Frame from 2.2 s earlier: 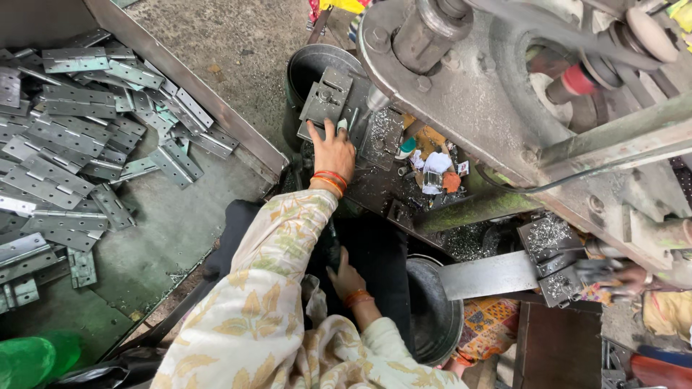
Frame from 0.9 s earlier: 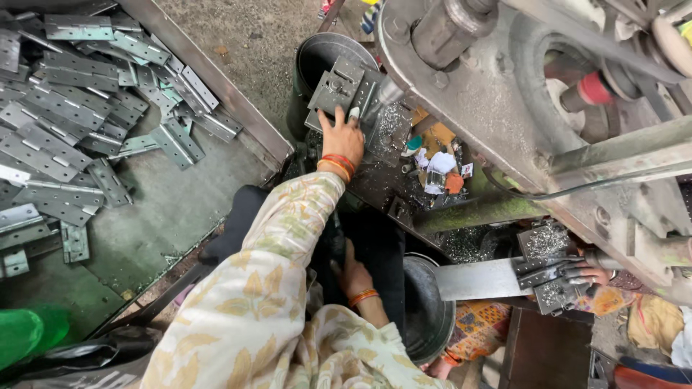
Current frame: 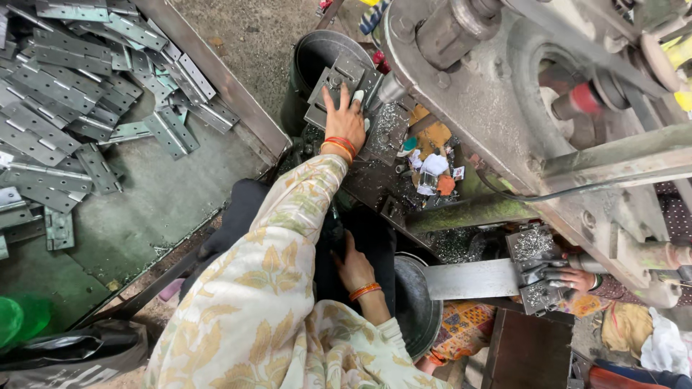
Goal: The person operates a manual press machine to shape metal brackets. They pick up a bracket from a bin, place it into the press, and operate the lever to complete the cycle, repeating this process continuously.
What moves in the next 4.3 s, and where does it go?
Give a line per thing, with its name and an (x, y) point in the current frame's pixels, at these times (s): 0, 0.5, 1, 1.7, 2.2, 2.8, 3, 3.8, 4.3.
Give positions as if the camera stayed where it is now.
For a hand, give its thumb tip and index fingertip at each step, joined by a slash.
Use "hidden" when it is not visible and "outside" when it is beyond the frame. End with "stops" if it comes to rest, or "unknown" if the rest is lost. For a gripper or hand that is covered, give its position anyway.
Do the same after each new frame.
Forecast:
steel hinge bracket: (171, 133) (171, 133) (171, 133) (184, 130) (188, 161) (161, 212) (161, 208) (351, 116) (355, 122)
left hand: (364, 119)/(358, 108) (364, 113)/(358, 103) (363, 114)/(359, 103) (225, 154)/(217, 137) (211, 187)/(202, 178) (169, 222)/(131, 197) (165, 206)/(148, 173) (323, 136)/(331, 112) (343, 133)/(335, 131)
right hand: (334, 252)/(348, 229) (325, 257)/(342, 232) (321, 257)/(335, 236) (341, 246)/(352, 230) (340, 244)/(350, 228) (334, 253)/(346, 235) (328, 253)/(342, 234) (328, 256)/(343, 235) (332, 249)/(347, 229)

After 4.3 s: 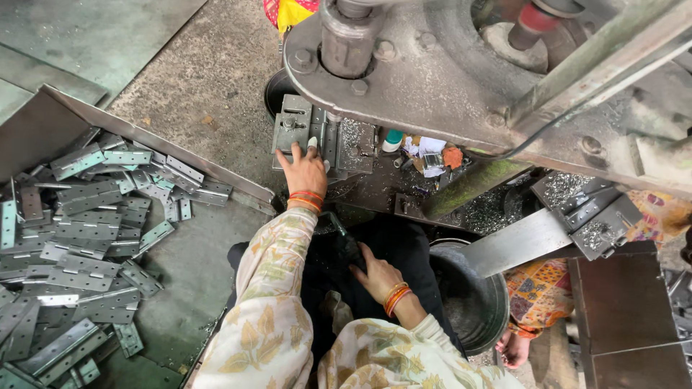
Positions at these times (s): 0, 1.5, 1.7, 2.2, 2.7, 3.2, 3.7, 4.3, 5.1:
black press lever handle: (353, 253) (353, 267) (355, 258) (349, 255) (352, 260) (352, 262) (353, 251) (350, 250) (345, 240)
steel hinge bracket: (328, 146) (337, 138) (335, 130) (331, 116) (334, 117) (329, 130) (333, 123) (329, 149) (343, 160)
left hand: (322, 161)/(316, 161) (330, 151)/(326, 146) (328, 146)/(327, 143) (328, 138)/(326, 128) (329, 133)/(326, 124) (326, 157)/(322, 153) (325, 144)/(324, 134) (327, 181)/(321, 170) (325, 160)/(326, 145)
right hand: (354, 269)/(364, 243) (352, 280)/(364, 255) (360, 275)/(372, 249) (354, 273)/(365, 250) (352, 278)/(364, 251) (358, 274)/(369, 247) (361, 267)/(372, 239) (358, 260)/(370, 233) (367, 181)/(376, 160)

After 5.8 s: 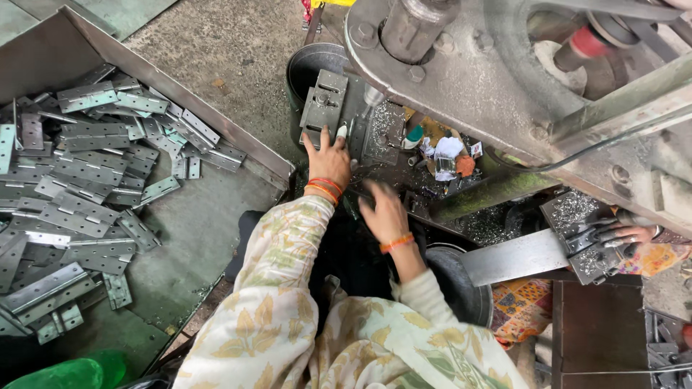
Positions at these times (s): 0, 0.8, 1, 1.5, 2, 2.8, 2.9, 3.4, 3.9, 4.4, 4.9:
black press lever handle: (356, 225) (347, 256) (350, 248) (348, 254) (343, 260) (343, 261) (341, 264) (340, 264) (335, 261) (341, 264) (351, 266)
steel hinge bracket: (355, 136) (354, 131) (353, 129) (352, 124) (349, 118) (346, 108) (346, 106) (342, 103) (349, 101) stops
steel hinge bracket: (158, 190) (158, 190) (158, 190) (158, 190) (158, 190) (158, 190) (158, 190) (158, 190) (145, 186) (172, 213) (213, 232)
left hand: (351, 160)/(342, 148) (342, 151)/(338, 143) (343, 152)/(338, 148) (341, 149)/(338, 145) (340, 140)/(338, 135) (343, 141)/(340, 136) (344, 140)/(342, 138) (326, 132)/(321, 116) (169, 183)/(166, 172) (196, 214)/(201, 201) (218, 240)/(219, 227)
right hand: (361, 200)/(367, 183) (344, 271)/(359, 247) (351, 264)/(364, 241) (350, 270)/(364, 243) (344, 276)/(357, 247) (350, 278)/(360, 251) (343, 281)/(355, 254) (353, 267)/(360, 246) (356, 264)/(361, 244) stops

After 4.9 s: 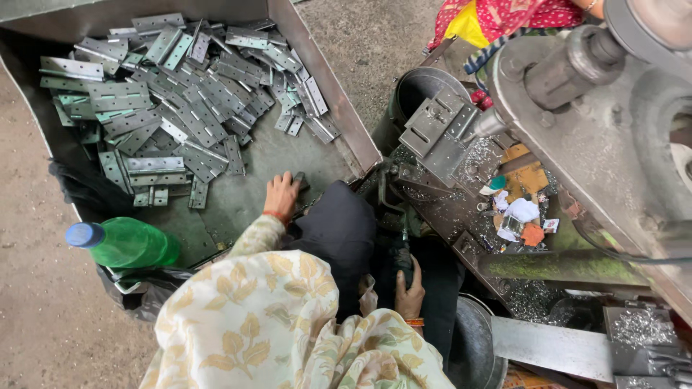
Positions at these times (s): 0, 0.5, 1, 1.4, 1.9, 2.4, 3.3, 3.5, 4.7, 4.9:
black press lever handle: (404, 263) (404, 266) (406, 267) (405, 264) (404, 263) (400, 260) (385, 262) (389, 262) (399, 260) (388, 263)
steel hinge bracket: (295, 183) (299, 171) (295, 178) (291, 188) (303, 169) (456, 156) (460, 141) (459, 136) (465, 125) (465, 122)
left hand: (292, 192)/(298, 182) (290, 180)/(294, 164) (287, 186)/(291, 176) (289, 199)/(275, 172) (299, 175)/(290, 149) (425, 145)/(432, 124) (434, 161)/(433, 153) (434, 162)/(433, 155) (444, 149)/(441, 143) (447, 147)/(443, 140)
right hand: (401, 271)/(412, 257) (399, 274)/(412, 258) (399, 273)/(413, 258) (399, 270)/(413, 256) (397, 269)/(411, 255) (393, 270)/(410, 254) (377, 271)/(394, 258) (382, 274)/(400, 260) (391, 272)/(410, 261) (379, 275)/(401, 264)

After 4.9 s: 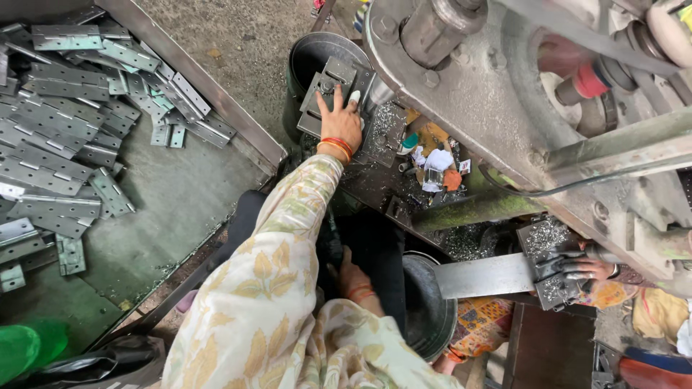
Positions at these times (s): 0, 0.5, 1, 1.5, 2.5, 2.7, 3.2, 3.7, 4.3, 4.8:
black press lever handle: (335, 250) (342, 243) (336, 250) (344, 242) (349, 239) (349, 239) (340, 232) (340, 238) stops
steel hinge bracket: (364, 93) (363, 89) (365, 88) (356, 131) (384, 137) (356, 133) (357, 116) (363, 110) (364, 101) (363, 95)
left hand: (357, 117)/(352, 110) (354, 119)/(348, 113) (356, 114)/(354, 105) (340, 159)/(338, 152) (362, 134)/(360, 121) (340, 134)/(342, 110) (348, 139)/(345, 135) (347, 134)/(346, 128) (349, 126)/(348, 121) (351, 125)/(348, 116)
right hand: (331, 264)/(349, 244) (338, 257)/(353, 239) (331, 261)/(346, 244) (340, 255)/(357, 237) (398, 156)/(404, 150) (369, 159)/(374, 147) (337, 251)/(352, 227) (338, 259)/(354, 230) (341, 264)/(354, 235) (336, 261)/(351, 233)

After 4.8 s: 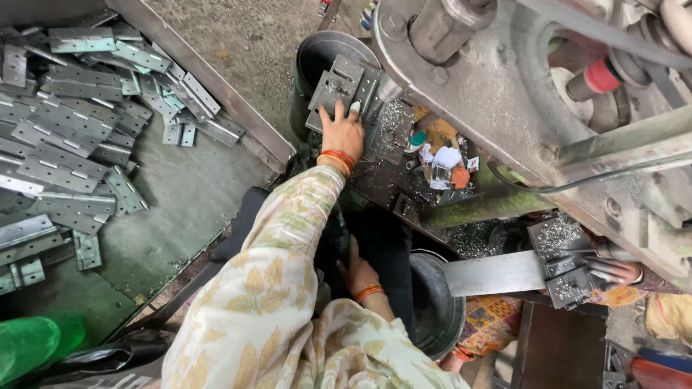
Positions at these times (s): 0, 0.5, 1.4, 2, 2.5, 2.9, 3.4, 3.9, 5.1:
black press lever handle: (343, 242) (339, 243) (357, 242) (358, 237) (360, 240) (356, 242) (353, 246) (347, 246) (348, 238)
steel hinge bracket: (370, 97) (376, 84) (375, 88) (375, 88) (375, 88) (375, 88) (375, 88) (375, 88) hidden
steel hinge bracket: hidden hidden hidden hidden (114, 127) (151, 168) (204, 189) (268, 144) (371, 117)
steel hinge bracket: (124, 190) (124, 190) (124, 190) (124, 190) (181, 200) hidden hidden hidden hidden
left hand: (357, 126)/(354, 117) (367, 123)/(364, 120) (90, 176)/(64, 159) (104, 144)/(65, 119) (166, 173)/(138, 145) (191, 196)/(168, 180) (192, 215)/(210, 196) (242, 159)/(259, 144) (361, 140)/(354, 136)
right hand: (339, 262)/(355, 234) (339, 261)/(352, 242) (359, 248)/(365, 231) (358, 245)/(363, 229) (361, 247)/(364, 231) (357, 245)/(360, 230) (353, 253)/(359, 236) (341, 253)/(350, 234) (343, 256)/(361, 231)

